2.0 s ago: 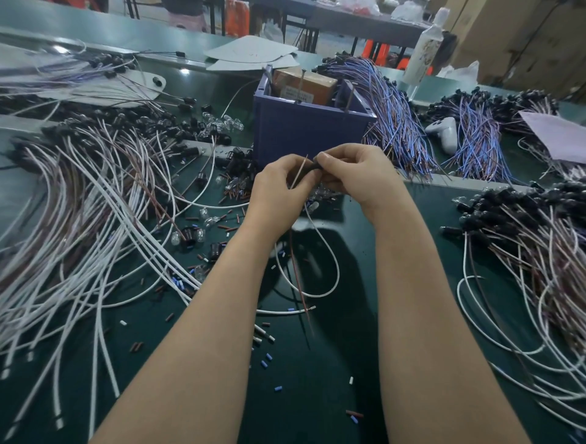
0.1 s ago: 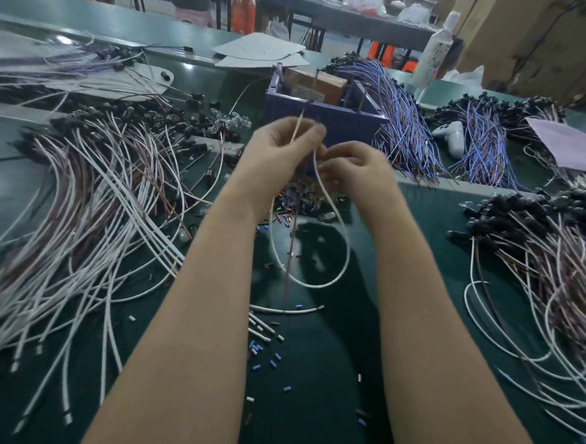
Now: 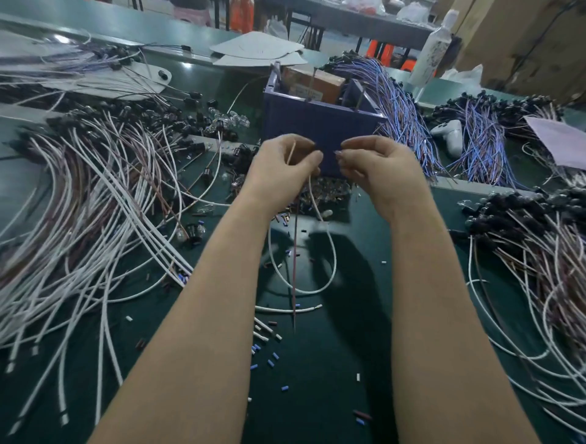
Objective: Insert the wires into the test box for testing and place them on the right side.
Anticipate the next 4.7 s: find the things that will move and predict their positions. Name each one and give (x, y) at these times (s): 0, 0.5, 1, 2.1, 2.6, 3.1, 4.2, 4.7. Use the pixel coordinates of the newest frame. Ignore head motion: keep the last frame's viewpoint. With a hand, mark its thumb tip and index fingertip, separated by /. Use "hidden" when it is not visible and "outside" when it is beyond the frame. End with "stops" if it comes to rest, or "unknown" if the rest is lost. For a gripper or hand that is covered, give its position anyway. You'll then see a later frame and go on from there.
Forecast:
white and brown wire lead with black bulb socket: (302, 229) (310, 213) (313, 216) (299, 246) (288, 247) (285, 243) (312, 213) (312, 212)
left hand: (321, 153)/(320, 148) (312, 166)/(315, 155) (317, 166)/(322, 157) (298, 169)/(292, 166) (272, 170)/(263, 184) (252, 165)/(267, 176) (273, 106)/(275, 109) (281, 120)/(285, 121)
right hand: (342, 159)/(342, 148) (328, 152)/(324, 144) (324, 144)/(328, 145) (291, 239)/(303, 238) (281, 225)/(292, 218) (281, 225)/(269, 223) (345, 150)/(351, 130) (347, 159)/(352, 130)

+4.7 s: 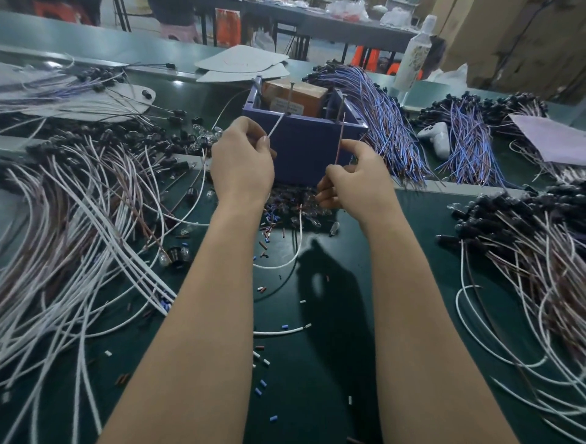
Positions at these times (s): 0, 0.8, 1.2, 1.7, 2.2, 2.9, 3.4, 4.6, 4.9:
white and brown wire lead with black bulb socket: (300, 224) (303, 226) (302, 225) (302, 225) (303, 225) (240, 175) (143, 95) hidden hidden
left hand: (262, 136)/(267, 136) (276, 131)/(280, 133) (279, 129)/(283, 133) (282, 130)/(286, 133) (281, 131)/(285, 134) (243, 104)/(241, 137) outside (90, 130)/(81, 136) (53, 55)/(32, 51)
right hand: (332, 170)/(335, 140) (331, 168)/(328, 138) (331, 168)/(326, 138) (329, 167)/(323, 138) (330, 160)/(319, 142) (260, 118)/(258, 118) (139, 82)/(140, 77) (131, 127)/(122, 119) (120, 130)/(99, 126)

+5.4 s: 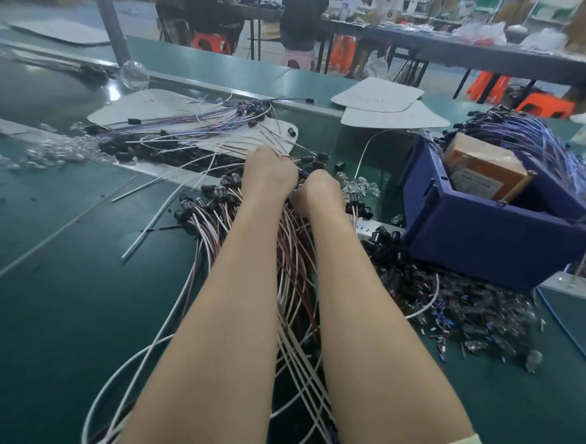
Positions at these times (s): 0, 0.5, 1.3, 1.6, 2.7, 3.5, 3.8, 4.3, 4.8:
white and brown wire lead with black bulb socket: (298, 197) (374, 196) (513, 299) (497, 282) (502, 358) (482, 364) (479, 376) (507, 381) (492, 363)
left hand: (276, 161)/(272, 159) (374, 164)/(354, 200) (530, 320)/(569, 353) (525, 317)/(530, 325) (511, 293)/(499, 316) (479, 257)/(497, 287) (489, 249)/(494, 269) (447, 196)/(453, 205) (465, 244)/(475, 242)
right hand: (300, 199)/(302, 194) (403, 153)/(414, 133) (565, 264)/(534, 287) (518, 274)/(502, 291) (560, 260)/(545, 268) (504, 282)/(479, 279) (484, 279)/(480, 297) (550, 275)/(522, 279) (541, 287)/(531, 281)

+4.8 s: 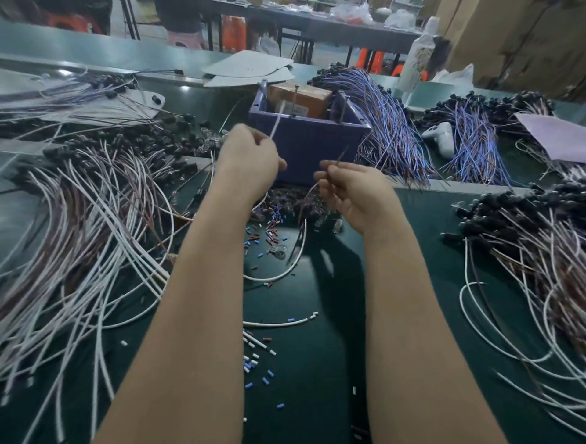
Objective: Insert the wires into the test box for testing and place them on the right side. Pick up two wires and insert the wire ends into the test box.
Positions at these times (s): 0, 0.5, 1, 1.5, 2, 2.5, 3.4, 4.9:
white and brown wire lead with black bulb socket: (305, 229) (318, 234) (325, 233) (322, 232) (321, 234) (317, 240) outside hidden
left hand: (262, 143)/(269, 140) (269, 147)/(275, 137) (274, 146)/(278, 139) (277, 149)/(281, 140) (279, 151)/(282, 142) (268, 151)/(276, 146) outside unknown
right hand: (327, 168)/(318, 164) (337, 160)/(330, 154) (343, 155)/(330, 146) (336, 159)/(331, 138) (335, 164)/(331, 138) (300, 221)/(324, 221) outside (165, 193)/(169, 197)

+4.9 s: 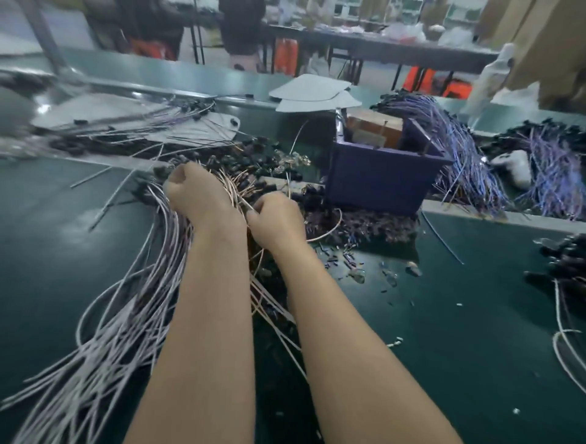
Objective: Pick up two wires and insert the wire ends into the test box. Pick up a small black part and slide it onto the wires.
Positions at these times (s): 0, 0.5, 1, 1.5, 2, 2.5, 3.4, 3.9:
white and brown wire leads with black sockets: hidden hidden (262, 205) (269, 208) (340, 189) (384, 237) (406, 237) (418, 223)
right hand: (254, 211)/(254, 215) (247, 196)/(259, 193) (259, 184)/(261, 199) (283, 169)/(274, 177) (349, 182)/(340, 201) (398, 221)/(403, 224) (426, 173)/(424, 196) (447, 161)/(434, 179)

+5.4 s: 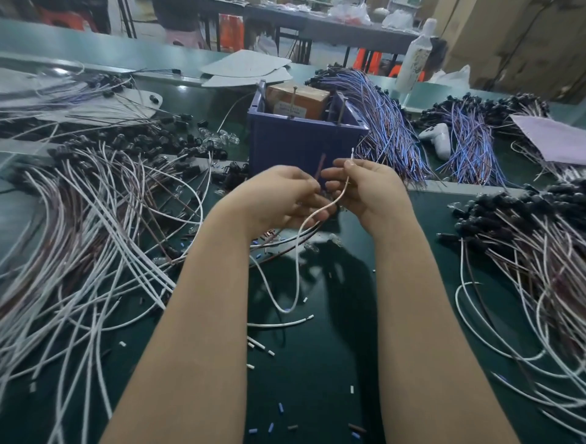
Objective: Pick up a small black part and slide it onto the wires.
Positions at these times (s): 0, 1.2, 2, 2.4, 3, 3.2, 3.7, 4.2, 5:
white and brown wire leads with black sockets: (300, 236) (299, 236) (320, 230) (317, 233) (314, 233) (318, 216) (309, 215) (318, 201) (315, 221)
left hand: (316, 184)/(321, 189) (328, 179)/(333, 191) (299, 157)/(306, 158) (296, 168)/(299, 170) (290, 162)/(287, 161) (303, 153)/(300, 148) (284, 167)/(279, 174) (305, 187)/(296, 188) (301, 160)/(294, 162)
right hand: (344, 163)/(332, 165) (335, 162)/(325, 174) (300, 174)/(292, 196) (303, 171)/(291, 183) (336, 157)/(315, 165) (318, 174)/(303, 195) (319, 171)/(309, 180) (323, 179)/(312, 186) (324, 177)/(312, 185)

